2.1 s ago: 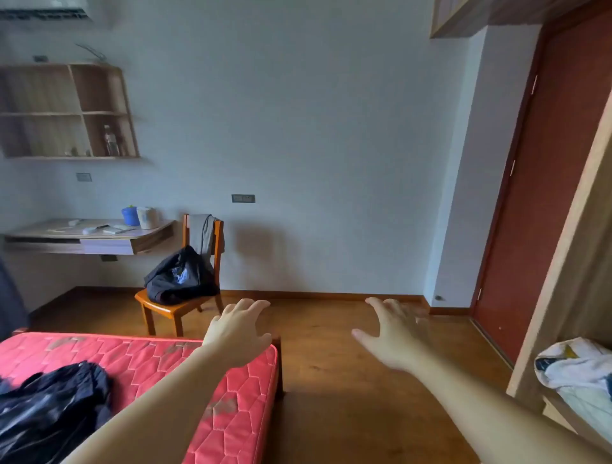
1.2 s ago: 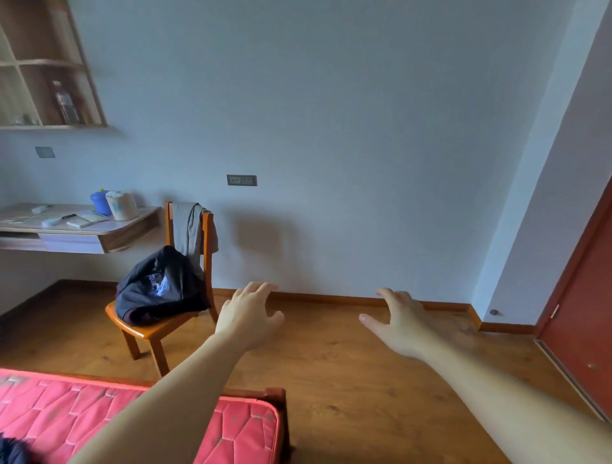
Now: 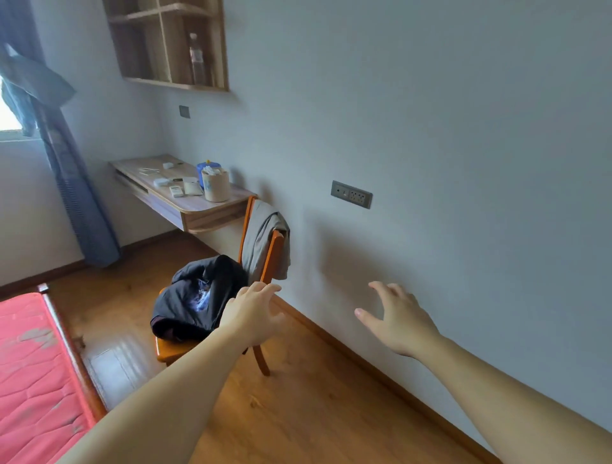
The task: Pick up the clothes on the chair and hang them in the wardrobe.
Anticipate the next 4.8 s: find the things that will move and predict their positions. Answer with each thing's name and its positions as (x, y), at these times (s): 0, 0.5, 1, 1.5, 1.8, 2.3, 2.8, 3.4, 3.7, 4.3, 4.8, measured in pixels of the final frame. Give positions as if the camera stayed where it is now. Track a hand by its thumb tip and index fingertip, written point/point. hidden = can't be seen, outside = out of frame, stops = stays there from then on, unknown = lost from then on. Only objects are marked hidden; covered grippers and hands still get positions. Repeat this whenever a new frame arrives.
maroon jacket with black lining: (196, 298) (196, 298) (196, 298) (217, 303) (219, 317) (213, 298) (182, 232) (199, 213) (200, 240) (182, 225) (193, 214)
left hand: (286, 308)/(282, 282) (239, 267)/(229, 253) (202, 238)/(195, 230) (202, 239)/(191, 244) (207, 257)/(198, 274) (189, 241)/(188, 240) (168, 160)/(173, 159) (177, 179)/(170, 179) (165, 156)/(159, 161) (145, 162)/(130, 192) (193, 158)/(187, 155)
right hand: (357, 304)/(371, 278) (296, 244)/(299, 232) (237, 216)/(241, 210) (216, 246)/(217, 238) (223, 270)/(217, 267) (201, 236)/(197, 235) (196, 194)/(194, 190) (167, 128)/(163, 133) (204, 167)/(198, 183) (187, 133)/(186, 129) (184, 126)/(177, 122)

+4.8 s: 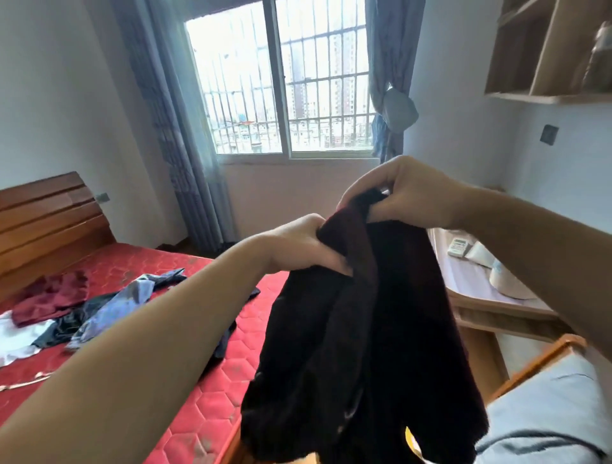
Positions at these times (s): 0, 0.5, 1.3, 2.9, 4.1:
maroon jacket with black lining: (368, 335) (306, 318) (244, 259) hidden hidden
left hand: (348, 276)/(352, 262) (316, 232)/(302, 229) (218, 232)/(224, 217) unknown
right hand: (354, 214)/(335, 207) (352, 245)/(352, 235) (238, 121)/(244, 146) unknown

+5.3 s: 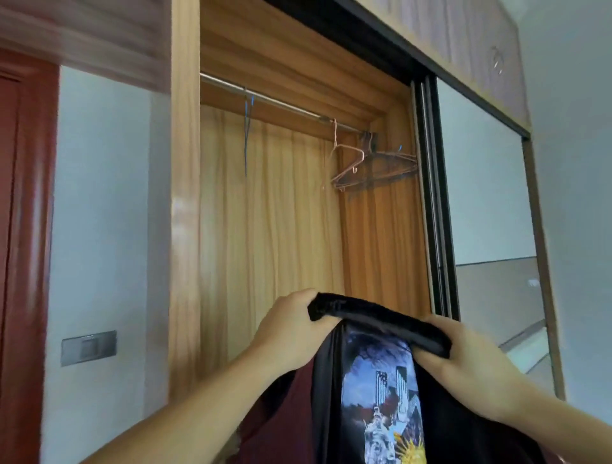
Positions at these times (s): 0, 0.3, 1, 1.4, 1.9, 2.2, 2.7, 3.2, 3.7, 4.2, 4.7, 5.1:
maroon jacket with black lining: (373, 392) (346, 312) (270, 226) (236, 206) (239, 203) (233, 206) (225, 207) (220, 223) (238, 228) (290, 244) (377, 295) (512, 400)
blue wire hanger: (247, 134) (247, 134) (247, 134) (253, 135) (263, 129) (272, 130) (249, 133) (237, 154) (324, 163) (321, 210) (435, 289) (556, 395)
left hand: (344, 309)/(332, 322) (341, 269)/(318, 273) (264, 162)/(255, 174) (249, 143)/(234, 145) (253, 148)/(241, 151) (251, 154)/(237, 155) (243, 162)/(231, 165) (241, 175)/(229, 176) (259, 182)/(247, 184) (308, 197)/(299, 197) (399, 234)/(390, 240) (491, 302)/(474, 305)
right hand: (411, 348)/(412, 349) (376, 266)/(380, 289) (282, 197)/(283, 206) (246, 90)/(251, 107) (276, 115)/(274, 111) (304, 118)/(295, 120) (286, 149)/(283, 139) (254, 181)/(255, 192) (277, 192)/(286, 212) (325, 230)/(334, 237) (404, 254)/(414, 259) (490, 323)/(509, 345)

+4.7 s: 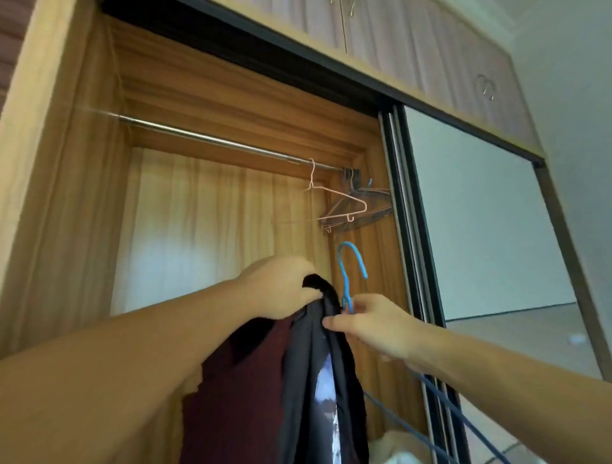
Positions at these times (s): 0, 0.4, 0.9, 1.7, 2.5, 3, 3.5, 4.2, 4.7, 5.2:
maroon jacket with black lining: (277, 383) outside outside outside hidden hidden hidden hidden hidden hidden
blue wire hanger: (382, 368) outside outside outside hidden hidden hidden hidden hidden outside
left hand: (322, 290)/(305, 298) (450, 400)/(422, 405) outside outside outside outside outside outside outside outside
right hand: (323, 318)/(337, 325) (450, 439)/outside outside outside unknown

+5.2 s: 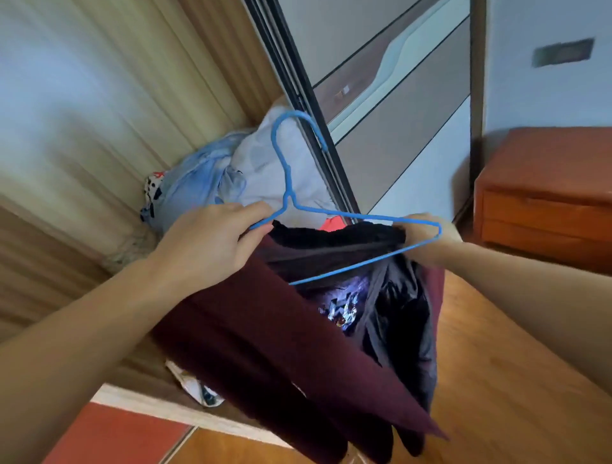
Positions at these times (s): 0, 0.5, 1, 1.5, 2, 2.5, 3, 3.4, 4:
maroon jacket with black lining: (311, 335) (312, 306) (320, 273) (316, 262) (341, 293) (342, 272) (375, 251) (371, 226) (273, 241)
blue wire hanger: (306, 239) (276, 249) (268, 172) (286, 173) (312, 194) (317, 199) (326, 172) (294, 120) (205, 138)
left hand: (272, 222)/(266, 223) (245, 245)/(242, 245) (260, 183)/(270, 200) (251, 173)/(263, 189) (236, 227)/(241, 196) (201, 152)/(220, 131) (265, 161)/(257, 127) (230, 89)/(230, 81) (171, 115)/(172, 110)
right hand: (405, 241)/(402, 242) (373, 185)/(366, 181) (284, 128)/(265, 106) (364, 176)/(348, 114) (267, 155)/(318, 154) (289, 174)/(291, 199) (268, 122)/(290, 146) (395, 97)/(383, 74) (249, 168)/(268, 181)

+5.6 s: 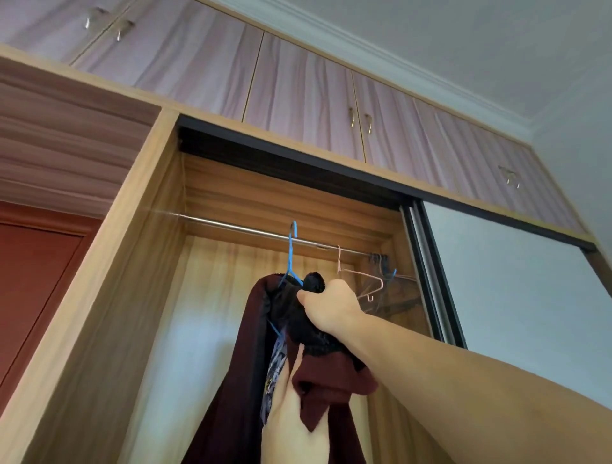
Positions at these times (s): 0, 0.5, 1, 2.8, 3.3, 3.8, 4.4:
maroon jacket with black lining: (287, 368) (242, 370) (267, 358) hidden hidden (271, 323) (193, 324)
blue wire hanger: (290, 277) (254, 294) (274, 296) hidden hidden (266, 257) (214, 248)
right hand: (300, 290)/(315, 301) (259, 302)/(264, 314) (279, 291)/(279, 300) unknown

